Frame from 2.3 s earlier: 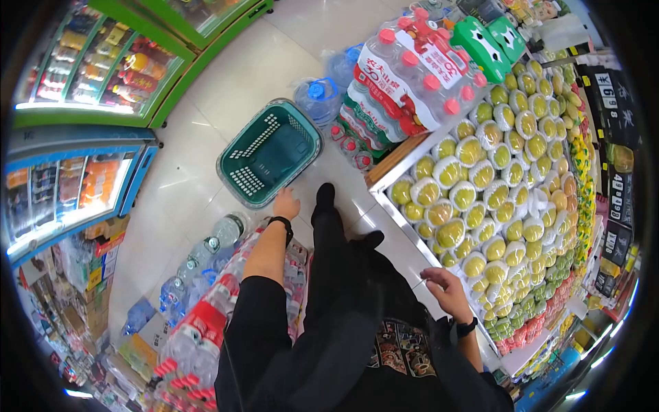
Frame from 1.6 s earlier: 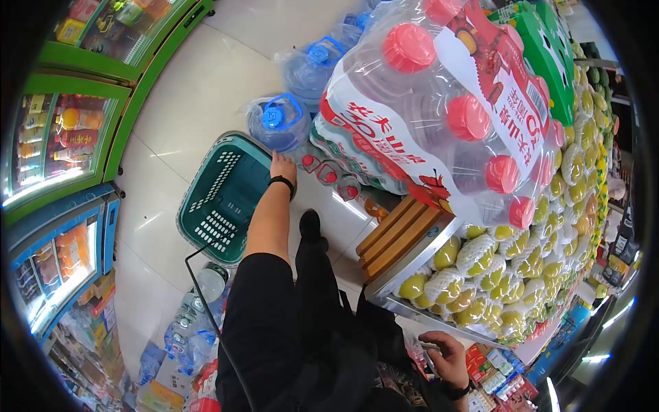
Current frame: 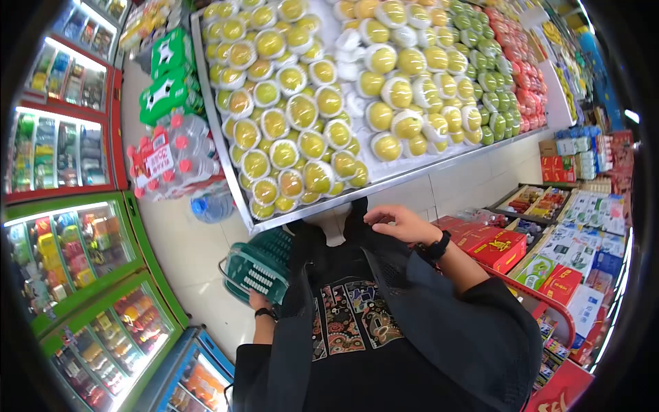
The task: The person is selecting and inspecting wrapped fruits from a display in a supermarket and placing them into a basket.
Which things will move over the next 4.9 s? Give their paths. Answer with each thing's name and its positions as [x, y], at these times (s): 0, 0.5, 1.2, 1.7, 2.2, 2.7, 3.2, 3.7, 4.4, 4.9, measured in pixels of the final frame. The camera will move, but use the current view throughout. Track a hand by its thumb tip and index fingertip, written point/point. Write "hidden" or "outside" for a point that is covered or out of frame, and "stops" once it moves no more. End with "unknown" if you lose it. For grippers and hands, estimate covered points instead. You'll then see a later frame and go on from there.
teal plastic shopping basket: [257, 268] [284, 271] [296, 244] [327, 238] [355, 218] [392, 200] [435, 183] [456, 181] [466, 173] [474, 176]
left hand: [251, 284]/[258, 282] [293, 273]/[294, 279] [298, 261]/[295, 254] [340, 240]/[338, 238] [369, 231]/[362, 216] [382, 226]/[381, 216] [319, 264]/[319, 264] [330, 272]/[324, 271] [332, 260]/[324, 263] [336, 239]/[325, 242]
right hand: [376, 224]/[367, 215] [433, 195]/[428, 193] [437, 210]/[431, 210] [383, 229]/[378, 226] [366, 216]/[368, 215] [388, 203]/[389, 204] [432, 191]/[433, 192] [466, 184]/[465, 182] [459, 183]/[460, 185] [412, 205]/[410, 209]

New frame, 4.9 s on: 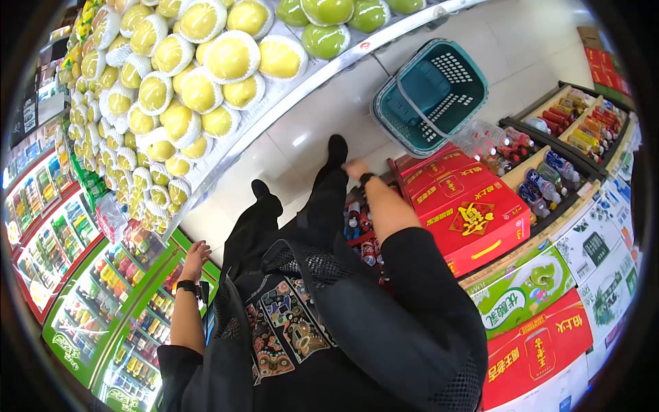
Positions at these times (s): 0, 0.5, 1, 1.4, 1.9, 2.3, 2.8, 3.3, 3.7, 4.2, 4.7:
yellow pear in white foam net: [180, 124] [180, 124] [180, 124] [180, 124] [180, 124] [180, 124] [186, 144] [130, 128] [130, 66] [118, 82] [118, 82]
yellow pear in white foam net: [201, 91] [201, 91] [201, 91] [201, 91] [201, 91] [201, 91] [201, 91] [214, 124] [215, 123] [138, 50] [138, 44]
left hand: [203, 241]/[206, 239] [194, 218]/[191, 213] [225, 184]/[218, 179] [225, 186]/[220, 182] [230, 187]/[221, 183] [208, 181]/[187, 174] [202, 151]/[169, 131] [141, 129]/[115, 120] [140, 66]/[116, 66] [172, 125]/[139, 122] [225, 158]/[199, 145]
right hand: [342, 160]/[347, 163] [383, 108]/[386, 105] [312, 115]/[317, 100] [322, 115]/[326, 98] [323, 118]/[326, 100] [324, 57]/[320, 36] [222, 106]/[209, 81] [224, 144]/[191, 118] [225, 138]/[193, 116] [150, 64]/[115, 58] [151, 49]/[119, 44]

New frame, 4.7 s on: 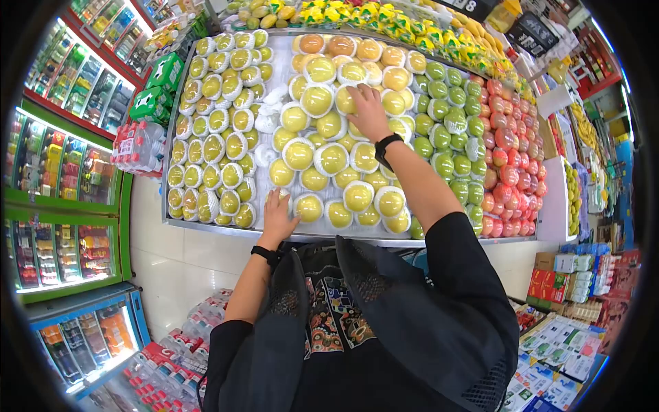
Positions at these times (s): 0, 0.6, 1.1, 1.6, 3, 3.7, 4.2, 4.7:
yellow pear in white foam net: [389, 201] [388, 195] [405, 153] [384, 106] [385, 101] stops
yellow pear in white foam net: [308, 208] [308, 208] [308, 208] [308, 208] [278, 215] [273, 206] [295, 204] [309, 214]
yellow pear in white foam net: [339, 214] [339, 214] [339, 214] [339, 214] [307, 208] [305, 212] [329, 207] [338, 212]
left hand: [297, 216]/[287, 190] [293, 215]/[287, 186] [296, 216]/[289, 189] [296, 224]/[289, 196] [277, 229]/[275, 198] [272, 221]/[281, 193] [287, 221]/[299, 191] [310, 230]/[311, 200]
right hand: [349, 113]/[349, 85] [385, 205]/[391, 176] [400, 165]/[409, 135] [380, 120]/[388, 87] [323, 224]/[309, 202] [314, 218]/[308, 193] [338, 223]/[340, 202] [363, 214]/[365, 196]

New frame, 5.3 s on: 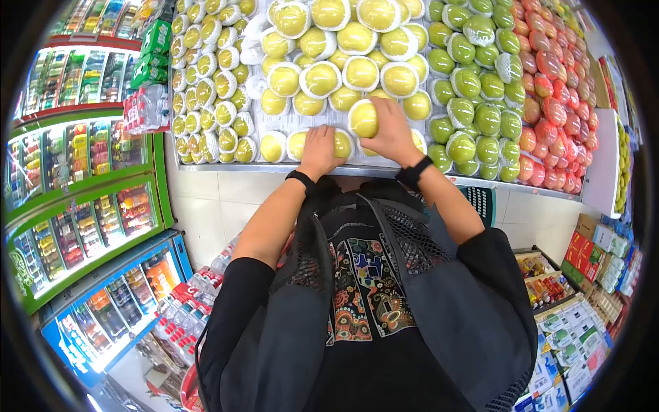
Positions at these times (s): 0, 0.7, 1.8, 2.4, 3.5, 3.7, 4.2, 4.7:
yellow pear in white foam net: [364, 118] [442, 159] [463, 186] [458, 187] [274, 125] [267, 131] [285, 108] [294, 56]
left hand: [342, 156]/[334, 128] [371, 149]/[377, 116] [399, 154]/[401, 120] [401, 167]/[413, 130] [269, 127]/[270, 115] [261, 129]/[264, 119] [273, 111]/[274, 96] [279, 113]/[271, 83]
right hand: [367, 134]/[371, 96] [432, 171]/[455, 142] [454, 197]/[481, 174] [454, 199]/[475, 170] [285, 137]/[288, 107] [298, 116]/[306, 96] [279, 125]/[281, 87] [289, 74]/[276, 44]

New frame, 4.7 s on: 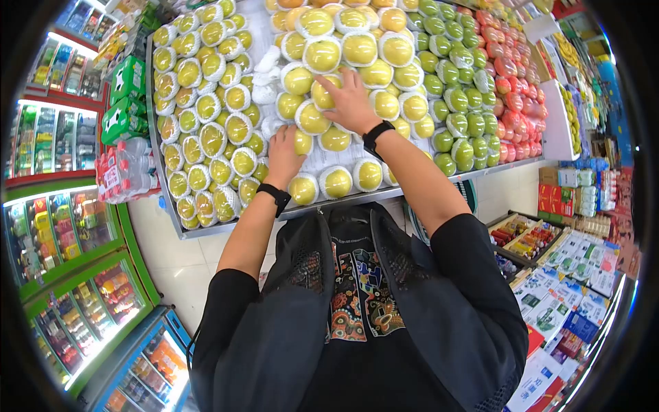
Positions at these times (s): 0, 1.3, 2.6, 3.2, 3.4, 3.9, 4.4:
yellow pear in white foam net: [326, 92] [339, 86] [340, 86] [333, 82] [341, 78] stops
yellow pear in white foam net: [312, 116] [318, 117] [315, 115] [320, 108] [318, 105] [318, 102] [314, 99]
yellow pear in white foam net: [335, 137] [335, 137] [334, 153] [329, 151] stops
yellow pear in white foam net: [369, 130] [369, 130] [369, 130] [369, 130] [369, 130] [371, 140] [300, 147]
left hand: [302, 153]/[292, 122] [315, 166]/[301, 134] [337, 156]/[323, 136] [328, 115]/[307, 91] [328, 112]/[306, 91] [328, 105]/[303, 91] [324, 99]/[295, 86]
right hand: [324, 111]/[313, 79] [327, 114]/[314, 99] [328, 125]/[310, 100] [337, 99]/[320, 85] [347, 103]/[330, 85] [365, 157]/[374, 124] [300, 158]/[291, 129]

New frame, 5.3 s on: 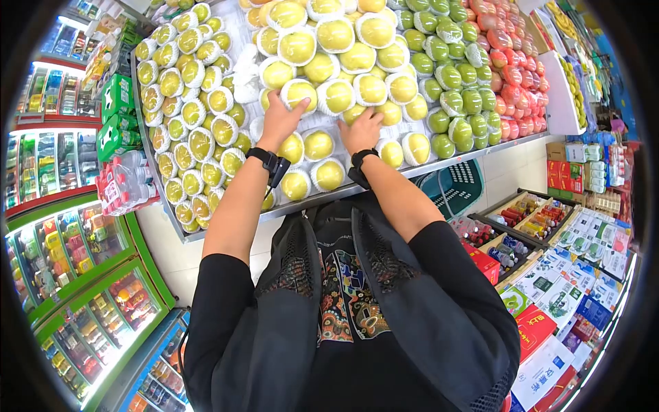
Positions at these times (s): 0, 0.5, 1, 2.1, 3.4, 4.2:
yellow pear in white foam net: [299, 96] [303, 94] [300, 98] [296, 103] [291, 115] [282, 115]
yellow pear in white foam net: [355, 114] [353, 130] stops
left hand: [308, 97]/[282, 90] [313, 97]/[287, 88] [308, 98]/[283, 90] [304, 107]/[278, 93] [300, 120]/[279, 94] [292, 121]/[273, 95]
right hand: [340, 120]/[371, 105] [342, 141]/[367, 122] [371, 108]/[383, 91] [370, 116]/[365, 88] [393, 114]/[386, 95] [385, 132]/[374, 115]

